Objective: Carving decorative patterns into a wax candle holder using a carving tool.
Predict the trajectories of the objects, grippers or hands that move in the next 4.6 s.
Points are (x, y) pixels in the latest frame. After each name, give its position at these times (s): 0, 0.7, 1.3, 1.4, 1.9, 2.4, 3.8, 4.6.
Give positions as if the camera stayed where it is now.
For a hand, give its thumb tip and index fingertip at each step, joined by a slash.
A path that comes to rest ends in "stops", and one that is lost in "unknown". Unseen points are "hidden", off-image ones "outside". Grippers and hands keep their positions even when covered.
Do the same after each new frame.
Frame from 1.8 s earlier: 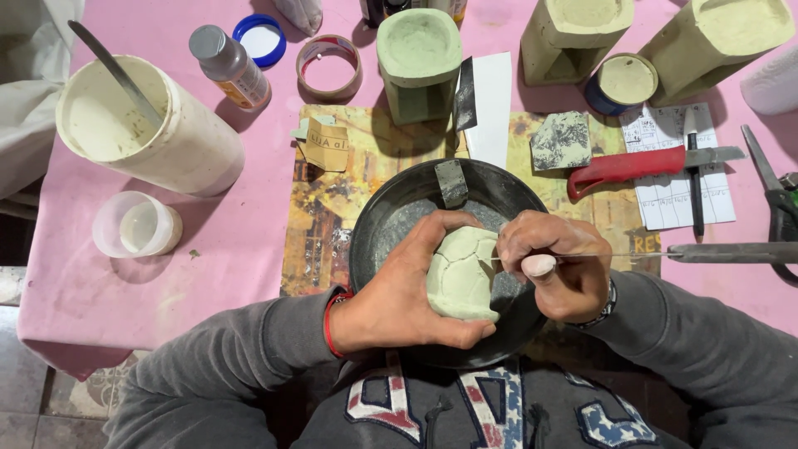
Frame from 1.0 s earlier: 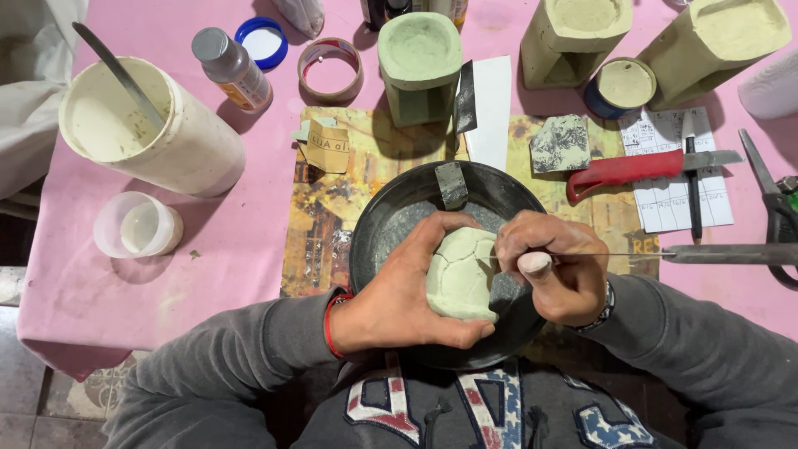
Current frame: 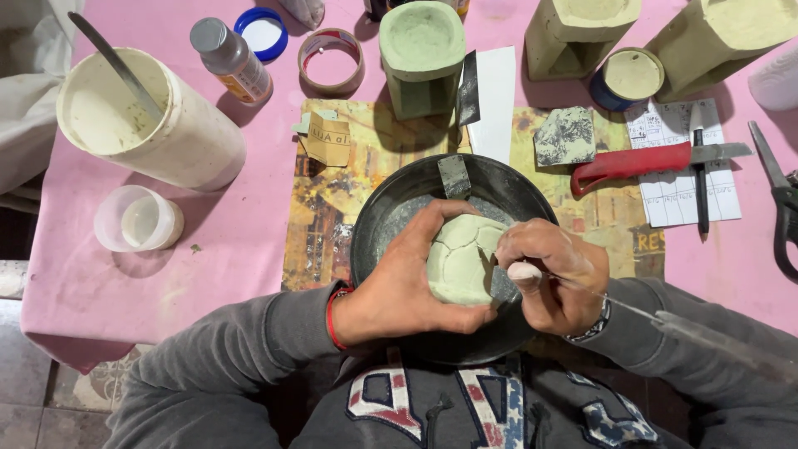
serrated knife with dark wooden handle: (655, 319) (660, 323) (668, 308) (659, 297) (650, 275) (647, 259) (651, 255) (648, 244)
left hand: (484, 313)/(472, 213) (486, 319)/(473, 215) (480, 303)/(461, 201) (476, 298)/(457, 197) (476, 302)/(463, 203) (479, 302)/(463, 204) (482, 308)/(465, 210) (477, 313)/(466, 215)
right hand: (512, 265)/(510, 250) (525, 275)/(517, 256) (521, 272)/(521, 249) (513, 280)/(514, 263) (499, 285)/(502, 282) (496, 278)/(499, 273) (502, 274)/(503, 271) (498, 288)/(500, 284)

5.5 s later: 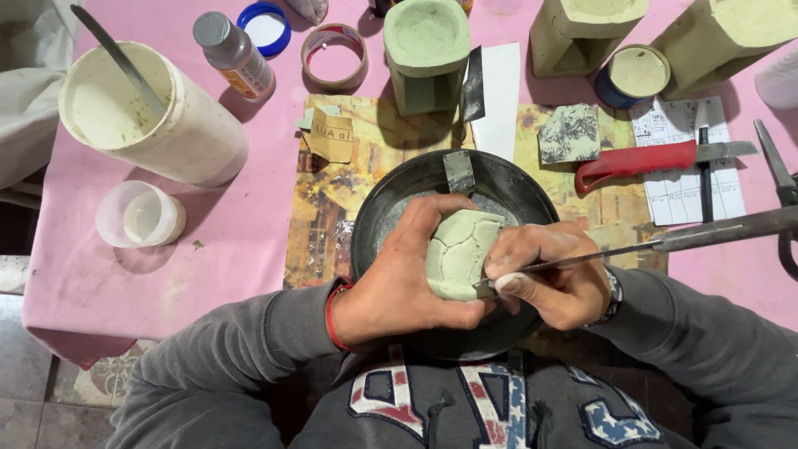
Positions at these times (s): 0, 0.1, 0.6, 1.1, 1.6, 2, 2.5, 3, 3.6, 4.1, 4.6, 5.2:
serrated knife with dark wooden handle: (655, 243) (651, 238) (656, 260) (660, 246) (658, 243) (658, 229) (663, 227) (661, 226) (651, 208) (654, 215) (653, 213) (658, 242)
right hand: (505, 280)/(507, 277) (504, 281)/(504, 279) (500, 273)/(495, 263) (511, 257)/(511, 248) (517, 263)/(513, 254) (511, 260)/(508, 253) (514, 253)/(512, 246) stops

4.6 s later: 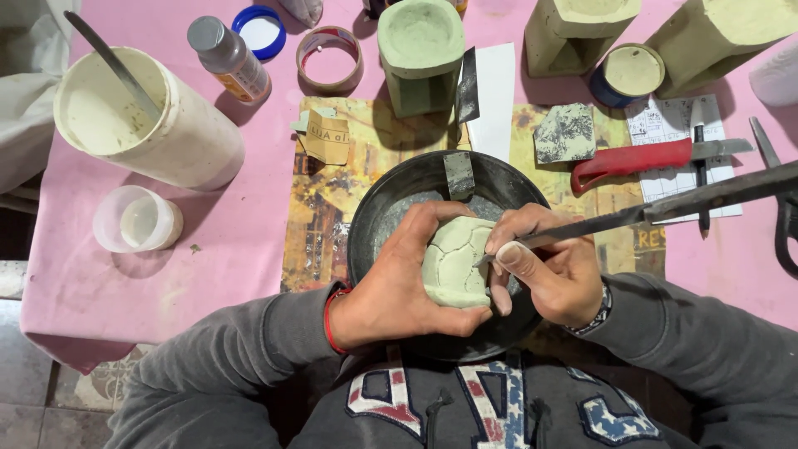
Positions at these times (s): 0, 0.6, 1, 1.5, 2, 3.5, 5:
pale green carved candle holder: (458, 262) (457, 265) (456, 263) (455, 258) (455, 256) (455, 254) (455, 209)
serrated knife with dark wooden handle: (646, 212) (651, 241) (649, 235) (660, 277) (638, 206) (624, 209) (533, 224)
left hand: (479, 312)/(465, 212) (479, 313)/(466, 218) (477, 313)/(464, 216) (480, 305)/(459, 210) (479, 301)/(462, 209) (478, 303)/(461, 206) (436, 266)/(461, 164)
right hand: (507, 251)/(497, 250) (507, 250)/(502, 246) (510, 254)/(501, 248) (501, 263)/(498, 261) (504, 244)/(493, 246) (493, 270)/(486, 273) (605, 234)/(604, 224)

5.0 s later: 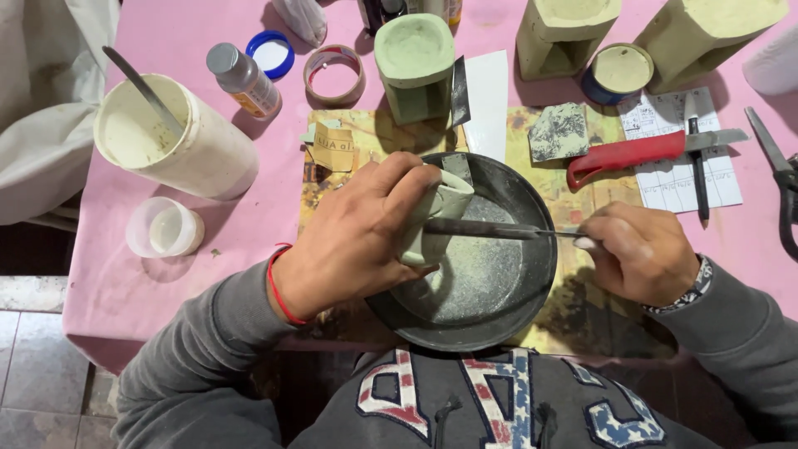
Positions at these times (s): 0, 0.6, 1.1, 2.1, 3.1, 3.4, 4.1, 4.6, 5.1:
pale green carved candle holder: (436, 217) (451, 229) (442, 219) (438, 236) stops
serrated knife with dark wooden handle: (524, 231) (498, 112) (467, 130) (622, 292) (634, 292) (630, 294) (626, 301) (619, 301) (612, 316)
left hand: (422, 273)/(438, 174) (448, 270)/(449, 179) (441, 260)/(438, 172) (451, 274)/(431, 191) (449, 278)/(435, 201) (450, 273)/(434, 201) (448, 276)/(432, 201) stops
right hand: (595, 238)/(591, 228) (478, 215)/(531, 189) (485, 240)/(529, 192) (492, 263)/(489, 244) (497, 261)/(495, 248) (494, 260)/(491, 245) (495, 255)/(496, 238) (493, 253)/(492, 241) (480, 267)/(480, 258)

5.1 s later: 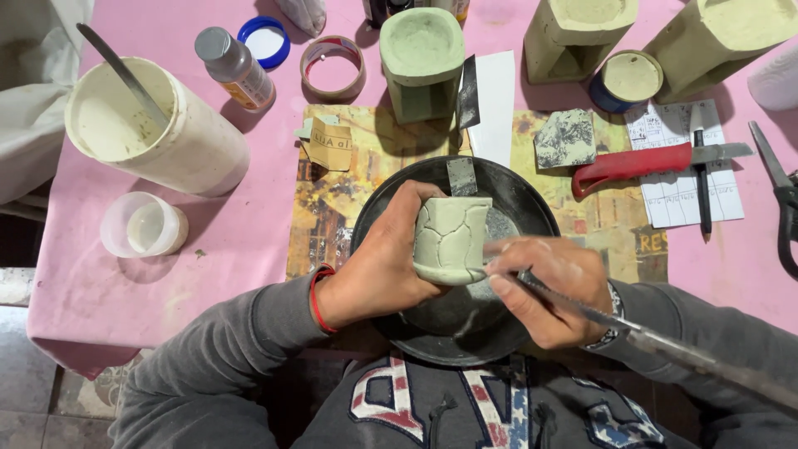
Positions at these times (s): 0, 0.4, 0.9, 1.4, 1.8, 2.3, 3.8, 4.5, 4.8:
pale green carved candle holder: (451, 241) (454, 208) (448, 220) (453, 217) (463, 248) (492, 273) (478, 277) stops
serrated knife with dark wooden handle: (636, 332) (646, 344) (685, 283) (589, 298) (596, 301) (650, 262) (660, 273) (659, 283) (660, 284)
left hand: (462, 276)/(442, 200) (420, 258)/(453, 213) (466, 268)/(431, 178) (466, 274)/(439, 181) (469, 304)/(465, 187) (493, 317)/(495, 227) (491, 326)/(493, 228) stops
right hand: (498, 275)/(497, 266) (539, 273)/(540, 256) (628, 198)/(587, 157) (483, 264)/(485, 186) (509, 299)/(483, 204) (568, 237)/(522, 228) (515, 257)/(510, 251) (501, 269)/(495, 260) (500, 271)/(493, 263)

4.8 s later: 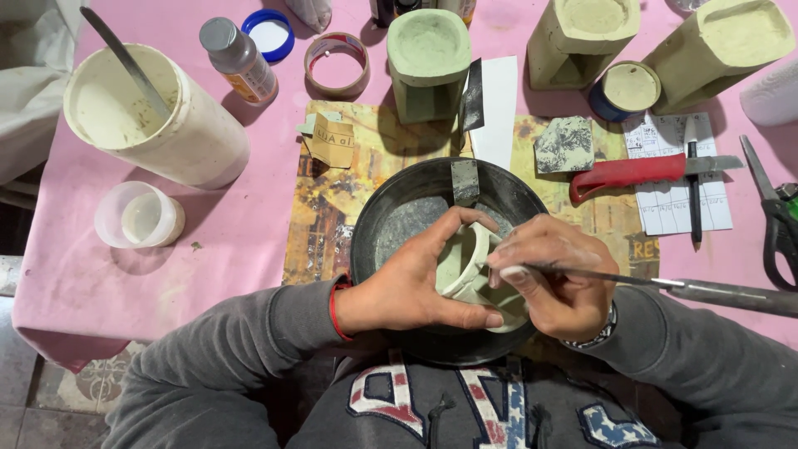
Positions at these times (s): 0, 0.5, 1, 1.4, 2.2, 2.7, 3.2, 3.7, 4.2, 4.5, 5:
serrated knife with dark wooden handle: (661, 284) (660, 289) (658, 281) (656, 288) (647, 284) (647, 268) (648, 265) (650, 263) (649, 273) (648, 272) (651, 252)
right hand: (503, 268)/(496, 259) (502, 271)/(499, 264) (503, 261)/(496, 254) (500, 269)/(496, 263) (497, 273)/(491, 267) (498, 268)/(494, 264) (498, 263)/(492, 261) (500, 262)/(495, 258) (492, 278)/(489, 272) (489, 277)/(489, 273) (504, 257)/(494, 254)

